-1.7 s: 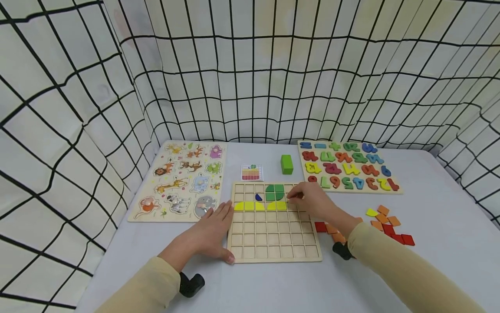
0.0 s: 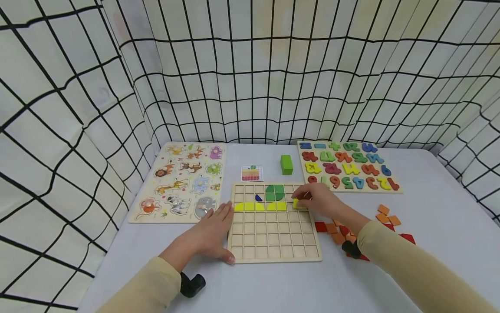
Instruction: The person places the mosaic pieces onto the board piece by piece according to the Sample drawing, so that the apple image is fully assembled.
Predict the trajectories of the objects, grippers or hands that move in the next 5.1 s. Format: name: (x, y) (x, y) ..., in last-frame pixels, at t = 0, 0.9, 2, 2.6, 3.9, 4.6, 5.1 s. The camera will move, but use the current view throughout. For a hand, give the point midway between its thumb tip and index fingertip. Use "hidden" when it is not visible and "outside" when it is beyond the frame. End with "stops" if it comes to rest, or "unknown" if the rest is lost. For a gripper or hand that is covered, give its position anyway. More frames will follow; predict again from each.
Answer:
orange square tile: (338, 221) (338, 221) (338, 221) (337, 219) (314, 208) (293, 215) (293, 217)
right hand: (285, 201) (280, 205) (328, 217) (323, 220) (302, 207) (283, 213) (286, 212)

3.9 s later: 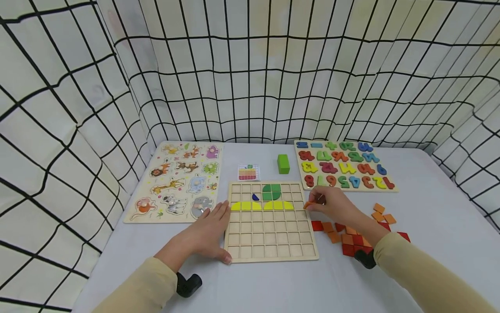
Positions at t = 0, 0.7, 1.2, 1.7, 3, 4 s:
orange square tile: (310, 207) (290, 215) stops
orange square tile: (327, 227) (327, 227) (327, 227) (327, 227) (291, 214) (292, 226)
right hand: (298, 206) (279, 213) (283, 211) (312, 222) (283, 213) (289, 220)

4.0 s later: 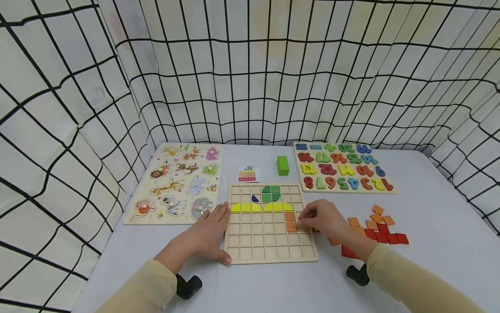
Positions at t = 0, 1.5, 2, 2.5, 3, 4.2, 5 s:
orange square tile: (334, 241) (299, 216) (280, 216) stops
orange square tile: (353, 222) (353, 222) (353, 222) (353, 222) (353, 222) (354, 221) (282, 225)
right hand: (289, 221) (291, 217) (270, 212) (268, 213) (282, 210) (340, 220) (274, 221)

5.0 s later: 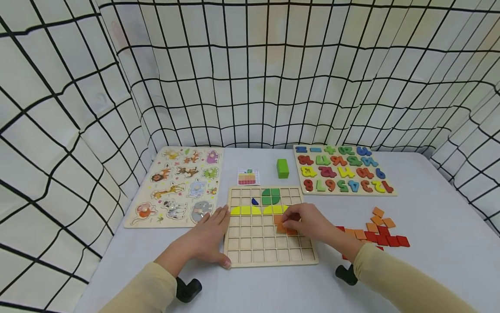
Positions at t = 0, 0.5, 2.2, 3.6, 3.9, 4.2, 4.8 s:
orange square tile: (378, 212) (378, 212) (362, 207) (268, 220) stops
right hand: (273, 223) (269, 228) (350, 206) (256, 217) (256, 219) (260, 217) (335, 212)

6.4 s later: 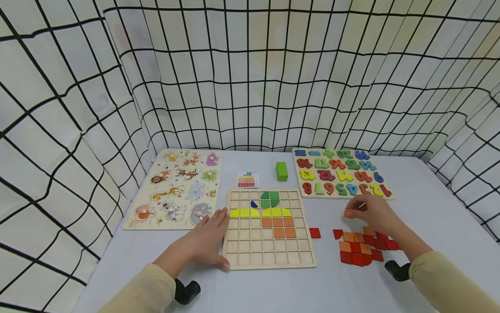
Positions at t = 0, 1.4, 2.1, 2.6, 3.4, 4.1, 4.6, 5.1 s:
orange square tile: (348, 213) (268, 234) stops
orange square tile: (375, 225) (375, 225) (374, 223) (376, 224) (299, 213) (256, 221) stops
right hand: (335, 213) (263, 226) (360, 221) (363, 225) (289, 212) (247, 217) (245, 221) (256, 215)

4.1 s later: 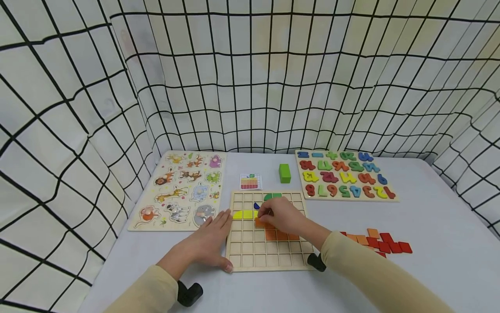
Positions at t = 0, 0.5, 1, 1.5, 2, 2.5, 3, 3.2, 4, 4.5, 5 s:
orange square tile: (373, 233) (373, 233) (373, 233) (373, 232) (373, 232) (353, 222) (279, 225) (266, 231) (259, 235) stops
right hand: (250, 218) (248, 222) (259, 217) (341, 219) (359, 232) (339, 223) (269, 224) (255, 227) (248, 232) (274, 225) (336, 231)

